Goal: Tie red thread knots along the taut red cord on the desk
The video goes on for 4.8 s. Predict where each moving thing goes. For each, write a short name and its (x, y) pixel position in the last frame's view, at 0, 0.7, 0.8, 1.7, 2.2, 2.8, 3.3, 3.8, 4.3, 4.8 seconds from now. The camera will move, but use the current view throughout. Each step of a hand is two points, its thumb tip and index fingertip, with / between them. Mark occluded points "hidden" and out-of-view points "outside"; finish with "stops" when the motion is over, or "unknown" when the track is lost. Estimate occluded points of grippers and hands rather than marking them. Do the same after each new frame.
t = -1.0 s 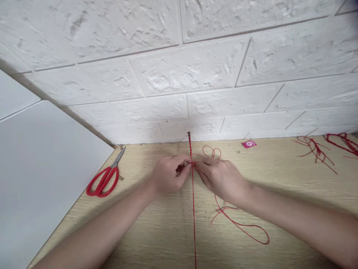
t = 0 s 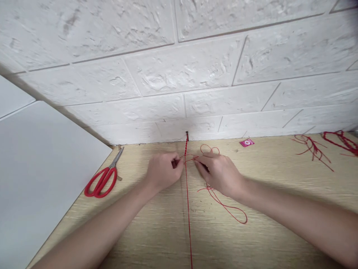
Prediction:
thin red knotting thread: (206, 152) (206, 152) (205, 152) (182, 155) (170, 157) (164, 157) (170, 157) (166, 158) (162, 151) (155, 147)
left hand: (182, 161)/(177, 168) (188, 163)/(190, 164) (187, 163)/(189, 165) (172, 154)/(174, 156) (163, 141)/(166, 149) (153, 130)/(156, 138) (175, 157)/(160, 165) (172, 159)/(156, 166) (152, 145)/(141, 154) (143, 138)/(138, 145)
right hand: (198, 162)/(199, 169) (196, 164)/(194, 168) (195, 163)/(194, 168) (197, 163)/(200, 172) (198, 164)/(204, 173) (199, 165)/(205, 174) (198, 167)/(192, 169) (196, 167)/(195, 155) (192, 173)/(197, 172) (201, 179)/(208, 189)

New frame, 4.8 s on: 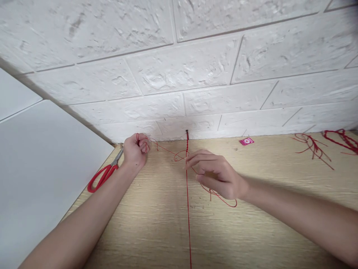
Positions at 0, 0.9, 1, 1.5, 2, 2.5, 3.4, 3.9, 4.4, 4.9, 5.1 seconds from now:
thin red knotting thread: (156, 145) (157, 146) (157, 145) (148, 147) stops
thin red knotting thread: (217, 193) (225, 196) (225, 196) (226, 197) (226, 197) (226, 197) (223, 193) (223, 191) (219, 189) stops
left hand: (144, 136)/(139, 143) (147, 142)/(151, 133) (151, 143)/(155, 134) (182, 156)/(185, 157) (182, 157)/(183, 160) (181, 158)/(180, 160) (185, 160)/(189, 151) (184, 157)/(184, 161) (184, 156)/(180, 163) (184, 157)/(179, 166) (184, 157)/(179, 166)
right hand: (199, 175)/(206, 185) (200, 160)/(198, 155) (200, 160)/(199, 160) (200, 160)/(201, 163) (201, 161)/(201, 164) (202, 161)/(202, 164) (195, 159)/(196, 160) (198, 158)/(201, 164) (200, 157)/(205, 164) stops

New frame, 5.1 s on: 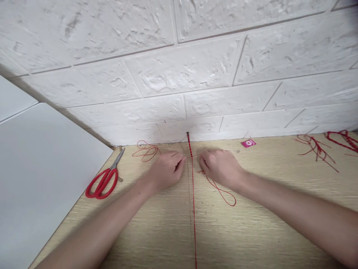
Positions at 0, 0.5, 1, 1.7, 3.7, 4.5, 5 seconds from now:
thin red knotting thread: (148, 151) (147, 151) (166, 150) (168, 154) (157, 158) (173, 154) (171, 160)
thin red knotting thread: (221, 191) (220, 190) (216, 185) (216, 177) (223, 166) (217, 166) (215, 165)
left hand: (185, 160)/(180, 169) (185, 160)/(180, 166) (163, 145)/(158, 147) (180, 158)/(178, 154) (126, 216)/(125, 195) (176, 158)/(175, 160) (168, 147)/(166, 149)
right hand: (204, 159)/(207, 165) (201, 156)/(206, 163) (201, 150)/(207, 159) (206, 149)/(206, 157) unknown

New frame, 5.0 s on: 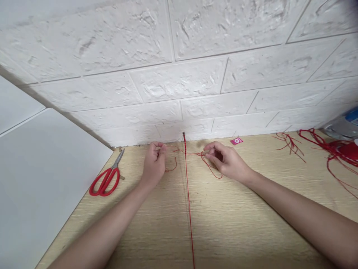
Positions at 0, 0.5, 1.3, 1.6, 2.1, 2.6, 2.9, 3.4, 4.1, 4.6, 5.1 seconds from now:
thin red knotting thread: (169, 158) (176, 156) (171, 164) (171, 164) (174, 158) (173, 162) (179, 187) (199, 203) (229, 226) (243, 208) (243, 212)
thin red knotting thread: (208, 161) (207, 161) (206, 161) (203, 161) (205, 158) (205, 157) (205, 157) (205, 156) (205, 156) (206, 156) (203, 154)
left hand: (166, 146)/(165, 148) (179, 159)/(176, 157) (171, 148)/(168, 163) (170, 148)/(167, 164) (181, 160)/(176, 158) (176, 167)/(168, 175) (184, 158)/(185, 167) unknown
right hand: (208, 157)/(205, 152) (208, 161)/(202, 155) (214, 160)/(213, 160) (211, 164)/(212, 165) (209, 156)/(212, 159) (214, 143)/(216, 143) (215, 142)/(217, 141) (214, 142)/(216, 142) (214, 144)/(214, 143) (220, 140)/(220, 137) (197, 182)/(192, 178)

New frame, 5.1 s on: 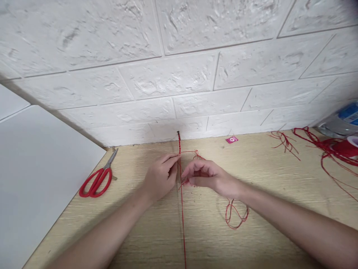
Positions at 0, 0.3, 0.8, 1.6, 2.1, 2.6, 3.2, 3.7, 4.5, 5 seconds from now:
thin red knotting thread: (236, 212) (233, 209) (229, 209) stops
thin red knotting thread: (196, 153) (196, 153) (196, 153) (196, 153) (196, 153) (197, 153) (198, 153) (185, 153) (166, 153) (160, 149)
left hand: (175, 165)/(184, 159) (177, 163)/(180, 162) (177, 157)/(175, 164) (179, 164)/(180, 163) (179, 159)/(175, 169) (176, 159)/(171, 169) (179, 165)/(180, 162) (162, 147)/(159, 150) (139, 135)/(149, 141) (151, 145)/(152, 150)
right hand: (189, 182)/(185, 178) (193, 174)/(188, 172) (194, 169)/(187, 172) (191, 179)/(182, 177) (191, 179)/(184, 177) (191, 176)/(187, 173) stops

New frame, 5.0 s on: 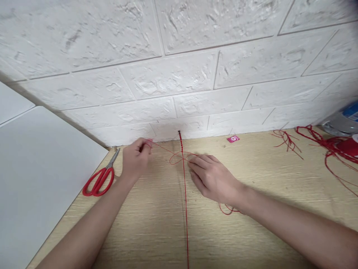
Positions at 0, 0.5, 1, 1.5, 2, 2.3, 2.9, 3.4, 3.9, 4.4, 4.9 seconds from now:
thin red knotting thread: (228, 208) (228, 208) (228, 209) (229, 209) (229, 205) (227, 197) stops
thin red knotting thread: (161, 148) (160, 157) (157, 150) (149, 152) (141, 153) (143, 154) (143, 155) (160, 153) (140, 161) stops
left hand: (153, 144)/(154, 150) (156, 148)/(156, 155) (158, 145)/(150, 156) (152, 152)/(156, 143) (164, 155)/(166, 141) (169, 159)/(175, 149) (167, 159)/(172, 156) (161, 157)/(164, 153) (177, 156)/(178, 145) (180, 158)/(181, 157) (174, 157)/(177, 156)
right hand: (195, 174)/(188, 172) (195, 174)/(188, 172) (195, 175)/(187, 170) (196, 171)/(189, 164) (201, 160)/(202, 160) (204, 150)/(206, 152) (201, 153)/(204, 156) (204, 156)/(201, 154) (192, 163)/(185, 151) (190, 161)/(186, 154) (192, 159)/(194, 163)

